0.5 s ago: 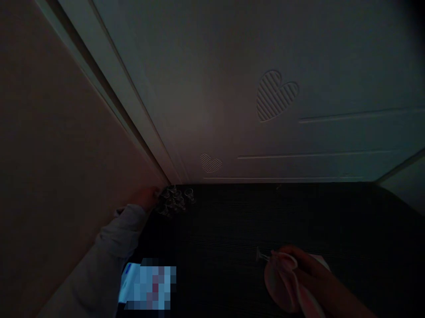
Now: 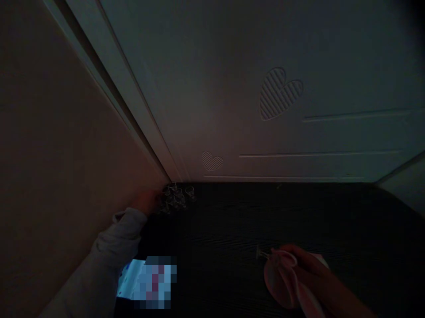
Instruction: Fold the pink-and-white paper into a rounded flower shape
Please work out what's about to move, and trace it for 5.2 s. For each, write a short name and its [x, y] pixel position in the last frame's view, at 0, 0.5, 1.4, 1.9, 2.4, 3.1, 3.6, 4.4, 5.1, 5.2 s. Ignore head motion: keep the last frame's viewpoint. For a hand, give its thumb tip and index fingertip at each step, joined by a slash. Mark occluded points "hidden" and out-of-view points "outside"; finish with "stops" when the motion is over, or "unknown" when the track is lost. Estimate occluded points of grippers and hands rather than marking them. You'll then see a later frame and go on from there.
pink-and-white cloth: [296, 285] [298, 289] [278, 269] [283, 279] [290, 300] [293, 308] [289, 315] outside [286, 302] [279, 288]
small clear stemmed glass: [267, 256] [267, 258] [257, 251] [256, 253] [256, 255] [259, 263] [255, 269] [255, 271] [255, 255] [252, 247]
left hand: [160, 201]/[164, 198] [180, 199]/[180, 192] unknown
right hand: [285, 260]/[276, 260] [284, 260]/[274, 257] [274, 255]/[267, 254] [275, 263]/[269, 255] [279, 262]/[268, 252] [282, 270]/[269, 257] [278, 275]/[266, 262] [278, 282]/[266, 266] [275, 265]/[265, 255] [270, 259]/[261, 248]

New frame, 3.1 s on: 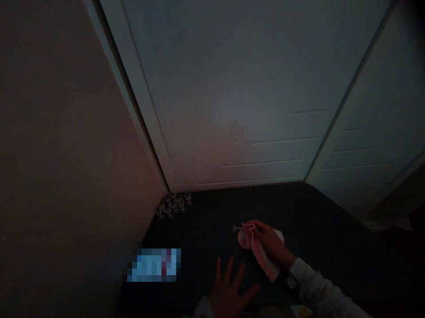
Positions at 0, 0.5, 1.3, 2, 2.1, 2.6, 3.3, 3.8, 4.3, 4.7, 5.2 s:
pink-and-white cloth: [260, 248] [258, 253] [257, 256] [256, 246] [251, 240] [249, 249] [248, 254] stops
small clear stemmed glass: [239, 229] [237, 234] [237, 234] [237, 226] [234, 222] [231, 230] stops
left hand: [248, 290]/[249, 270] [240, 297]/[250, 287] [247, 291]/[248, 263] [231, 219]/[232, 220] [230, 220]/[229, 218] [225, 225]/[224, 222] [228, 230]/[227, 224] [228, 228]/[227, 225] stops
right hand: [251, 227]/[245, 225] [249, 230]/[244, 229] [249, 234]/[244, 231] [247, 224]/[242, 224] [244, 221]/[239, 220] [242, 230]/[237, 225] [239, 235]/[234, 230] [241, 234]/[236, 232] [240, 235]/[235, 229] [240, 234]/[238, 231] [241, 235]/[237, 232]

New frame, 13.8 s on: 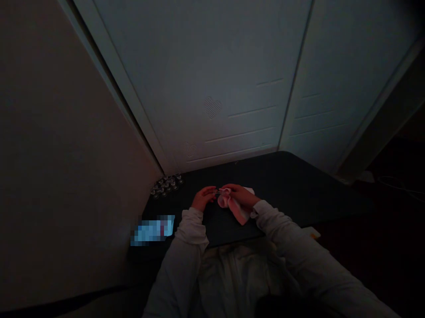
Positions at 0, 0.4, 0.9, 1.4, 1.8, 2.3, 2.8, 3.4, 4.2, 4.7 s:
left hand: [215, 195]/[215, 188] [216, 195]/[216, 188] [215, 194]/[215, 188] [210, 187]/[214, 186] [213, 189]/[217, 192] [214, 189]/[216, 192] [211, 190]/[210, 188] [210, 189]/[211, 188] [216, 193]/[216, 191] [215, 192]/[215, 190]
right hand: [225, 192]/[221, 190] [225, 193]/[221, 191] [225, 193]/[221, 192] [225, 193]/[221, 190] [225, 193]/[221, 190] [225, 194]/[221, 190] [230, 185]/[225, 182] [228, 188]/[222, 184] unknown

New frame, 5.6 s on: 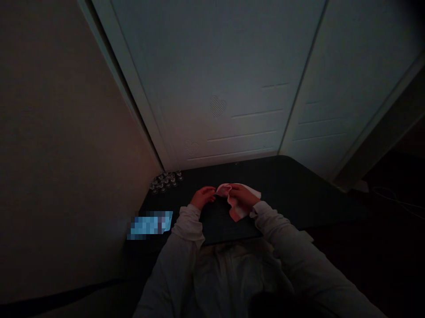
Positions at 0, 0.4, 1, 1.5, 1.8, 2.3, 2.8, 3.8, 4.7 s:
right hand: [229, 194]/[222, 192] [229, 188]/[227, 194] [228, 189]/[228, 185] [226, 193]/[221, 186] [225, 195]/[222, 192] [226, 194]/[221, 187] [226, 194]/[222, 192] [226, 195]/[221, 188] [226, 194]/[220, 192]

